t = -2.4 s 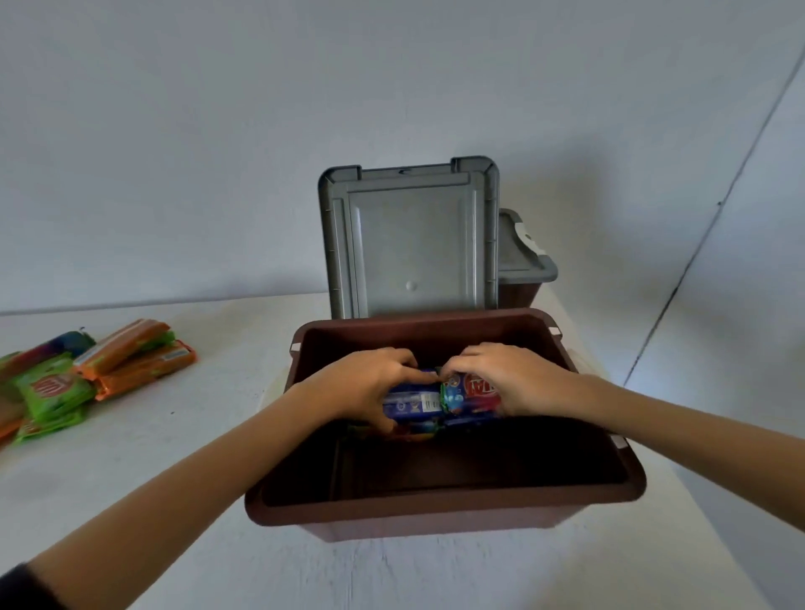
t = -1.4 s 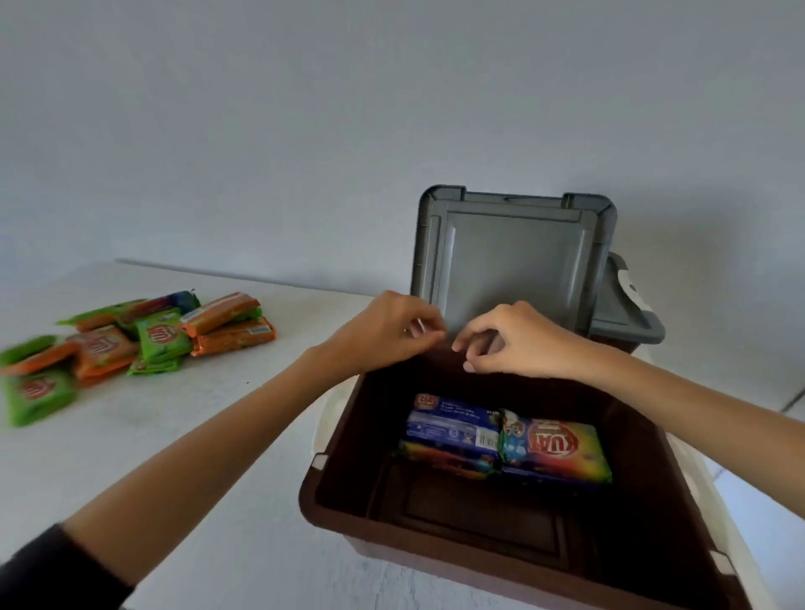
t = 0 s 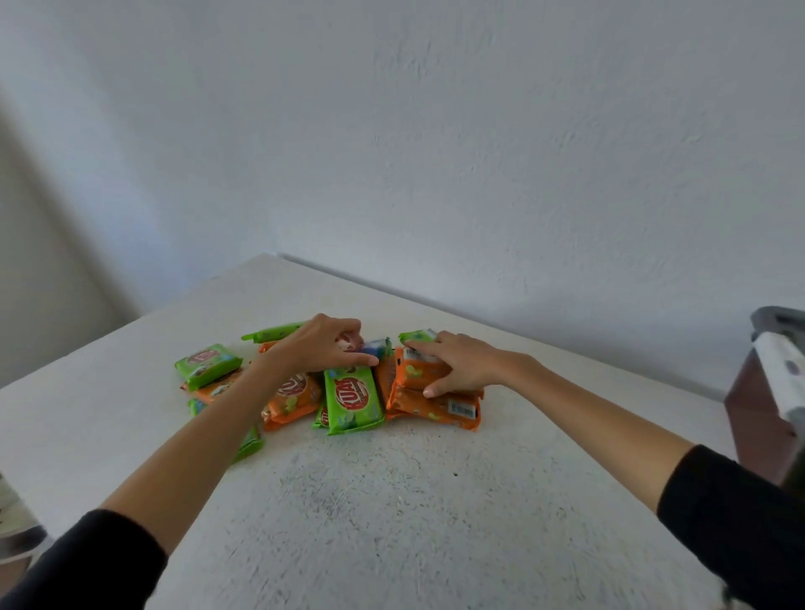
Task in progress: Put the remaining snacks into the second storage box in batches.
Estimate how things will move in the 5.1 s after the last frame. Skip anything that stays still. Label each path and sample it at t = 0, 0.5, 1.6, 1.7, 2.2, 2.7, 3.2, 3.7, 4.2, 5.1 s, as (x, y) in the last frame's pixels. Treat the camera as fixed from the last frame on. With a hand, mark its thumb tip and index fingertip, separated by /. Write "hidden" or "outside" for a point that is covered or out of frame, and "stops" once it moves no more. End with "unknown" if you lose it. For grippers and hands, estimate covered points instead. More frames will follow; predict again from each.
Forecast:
blue rainbow snack pack: (365, 350) (363, 351) (417, 324) (462, 326) outside outside outside outside stops
orange snack pack: (434, 371) (444, 381) (535, 354) (589, 352) outside outside outside outside stops
left hand: (378, 358)/(349, 350) (381, 358)/(387, 338) (422, 355)/(444, 300) (465, 359)/(494, 299) outside outside outside outside (460, 418)/(456, 377) (390, 410)/(365, 362)
right hand: (419, 391)/(405, 334) (434, 403)/(408, 343) (520, 368)/(502, 306) (575, 365)/(560, 292) outside outside outside outside (544, 448)/(520, 406) (428, 419)/(407, 357)

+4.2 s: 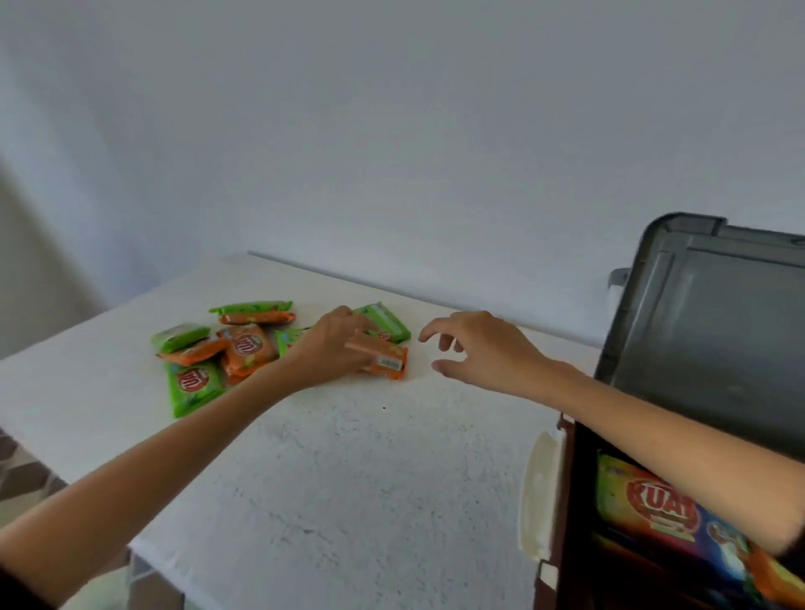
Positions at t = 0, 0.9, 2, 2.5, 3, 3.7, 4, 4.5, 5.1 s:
green snack pack: (292, 340) (305, 360) (417, 309) (663, 473) (690, 526) (682, 506) stops
orange snack pack: (374, 357) (376, 357) (538, 314) outside outside outside stops
green snack pack: (382, 322) (382, 322) (382, 322) (382, 322) (382, 322) (382, 322) (379, 323) (374, 324) (409, 350)
left hand: (376, 352)/(377, 325) (334, 363)/(315, 328) (431, 330)/(452, 269) (669, 517)/(772, 481) (722, 571)/outside (688, 445)/(699, 425) (463, 337)/(477, 314) (320, 355)/(299, 320) (310, 386)/(310, 338)
right hand: (427, 360)/(415, 335) (365, 369)/(349, 321) (509, 333)/(495, 263) outside/(761, 451) outside/(778, 501) (730, 472)/(698, 421) (507, 366)/(489, 327) (360, 322)/(350, 305) (391, 370)/(379, 324)

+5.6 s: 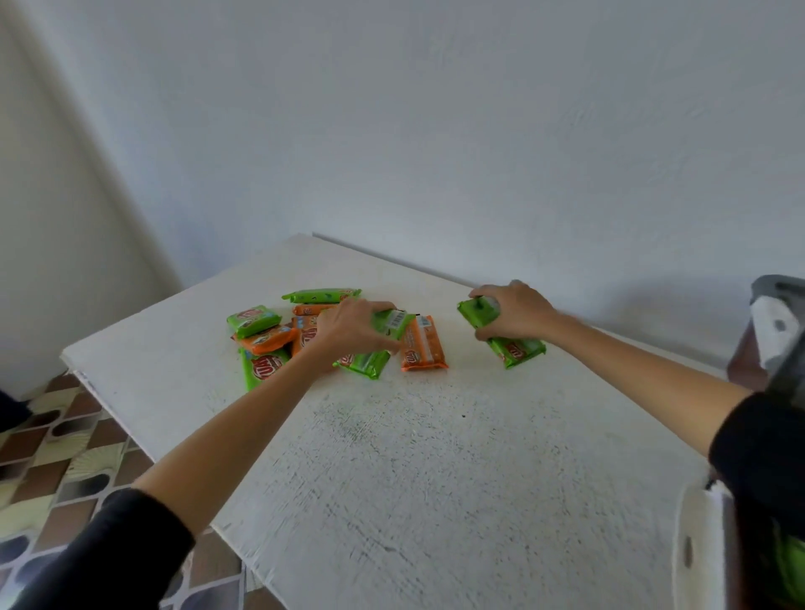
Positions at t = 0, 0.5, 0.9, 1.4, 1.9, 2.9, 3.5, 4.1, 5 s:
green snack pack: (375, 342) (744, 432) outside outside outside outside outside stops
green snack pack: (502, 331) outside outside outside outside outside outside stops
green snack pack: (265, 367) (265, 367) (265, 367) (265, 367) (265, 367) (265, 367) (265, 367) (268, 363) (268, 424)
orange snack pack: (423, 343) (423, 343) (423, 343) (423, 343) (423, 343) (423, 343) (423, 343) (414, 343) (443, 374)
left hand: (404, 345)/(396, 300) (787, 487)/outside outside outside outside outside (693, 457)/(721, 453) (310, 376)/(246, 352) (292, 428)/(291, 381)
right hand: (471, 336)/(468, 293) outside outside outside outside outside outside (397, 360)/(392, 320) (423, 383)/(406, 342)

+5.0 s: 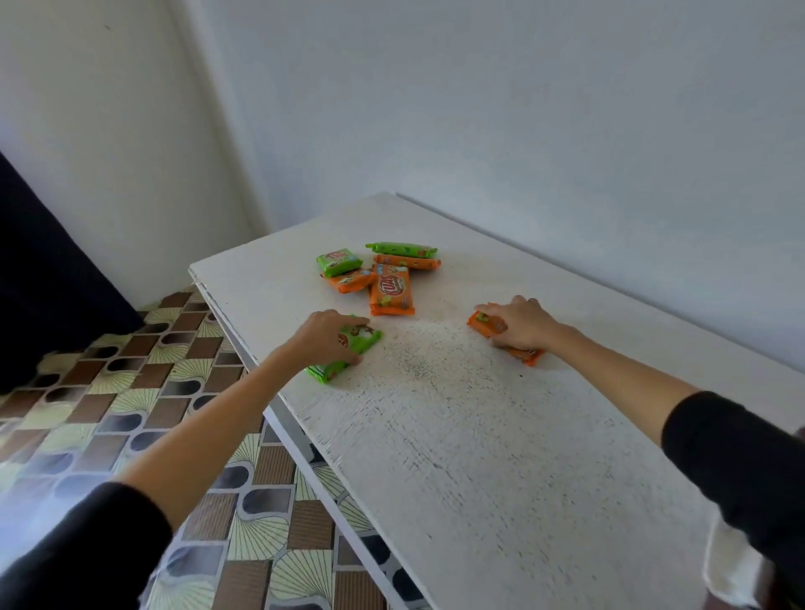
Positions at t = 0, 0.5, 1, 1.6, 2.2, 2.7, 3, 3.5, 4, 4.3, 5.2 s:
green snack pack: (343, 351) (489, 305) outside outside outside outside outside stops
orange snack pack: (506, 337) (640, 316) outside outside outside outside outside stops
green snack pack: (338, 262) (338, 262) (338, 262) (338, 262) (338, 262) (338, 262) (338, 262) (338, 262) (338, 261) (344, 268) (401, 253)
orange snack pack: (391, 287) (391, 287) (391, 287) (391, 287) (391, 287) (391, 287) (391, 287) (391, 287) (389, 284) (416, 300) (501, 284)
left hand: (364, 355)/(368, 317) (509, 319)/(526, 266) outside outside outside outside outside (400, 278)/(396, 255) (365, 257)/(334, 248) (347, 279)/(349, 253) (421, 263)/(423, 218)
right hand: (486, 341)/(475, 302) (599, 320)/(588, 255) outside outside outside outside outside (476, 288)/(469, 257) (366, 300)/(368, 265) (404, 316)/(389, 273) (470, 288)/(468, 245)

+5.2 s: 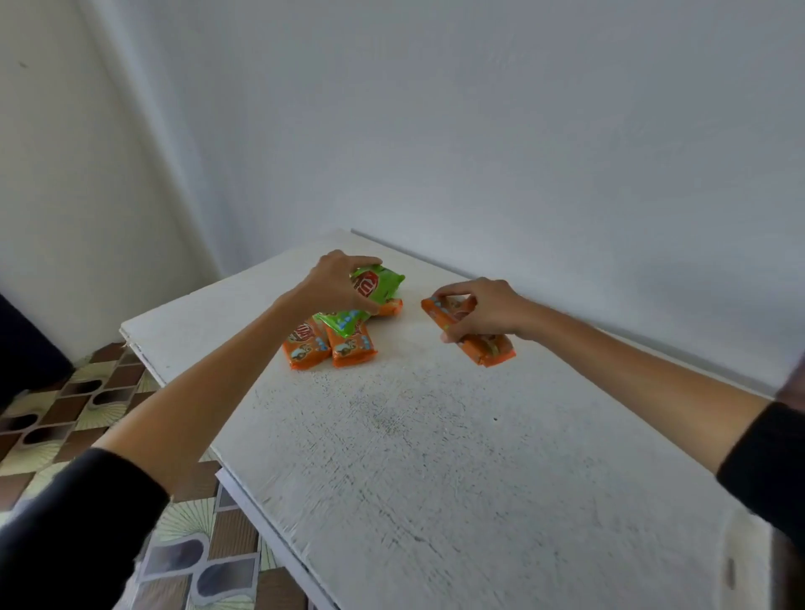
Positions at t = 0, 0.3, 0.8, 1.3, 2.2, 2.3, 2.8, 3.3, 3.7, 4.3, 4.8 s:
green snack pack: (361, 298) (474, 311) outside outside outside outside outside outside stops
orange snack pack: (468, 328) (635, 358) outside outside outside outside outside outside stops
left hand: (383, 309)/(381, 261) (494, 334)/(517, 269) outside outside outside outside outside outside (426, 382)/(415, 353) (327, 348)/(325, 330) (316, 343)/(310, 330)
right hand: (437, 335)/(430, 289) (594, 366)/(579, 300) outside outside outside outside outside outside (498, 394)/(487, 351) (344, 380)/(340, 340) (326, 359)/(343, 343)

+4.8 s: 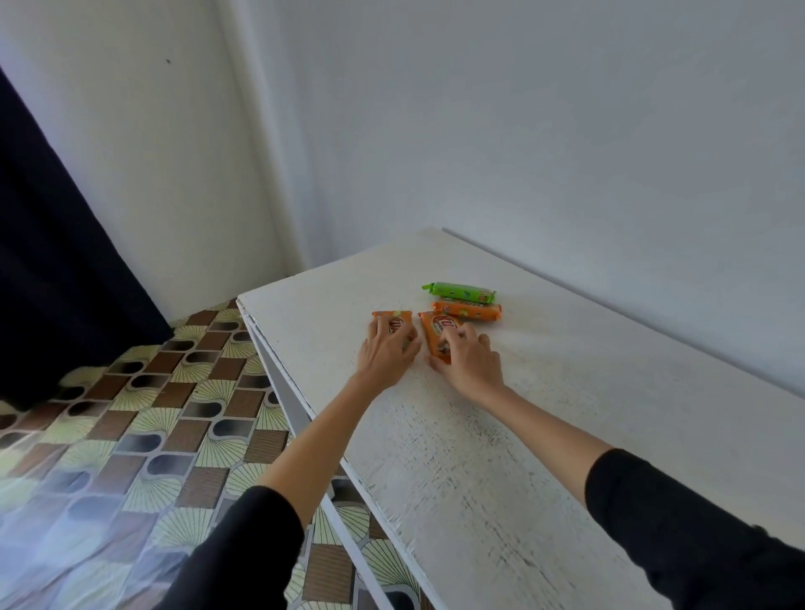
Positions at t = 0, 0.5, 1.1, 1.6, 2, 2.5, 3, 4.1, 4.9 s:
orange snack pack: (391, 331) (379, 332) (377, 330) (440, 312) (682, 342) outside outside outside hidden
orange snack pack: (444, 337) (444, 333) (452, 350) (571, 342) outside hidden hidden hidden hidden
left hand: (418, 338)/(410, 325) (382, 349)/(402, 320) (390, 340)/(391, 313) (459, 326)/(453, 294) (707, 375)/(712, 316) unknown
right hand: (427, 356)/(443, 342) (422, 350)/(445, 312) (438, 357)/(430, 327) (529, 331)/(526, 299) outside unknown

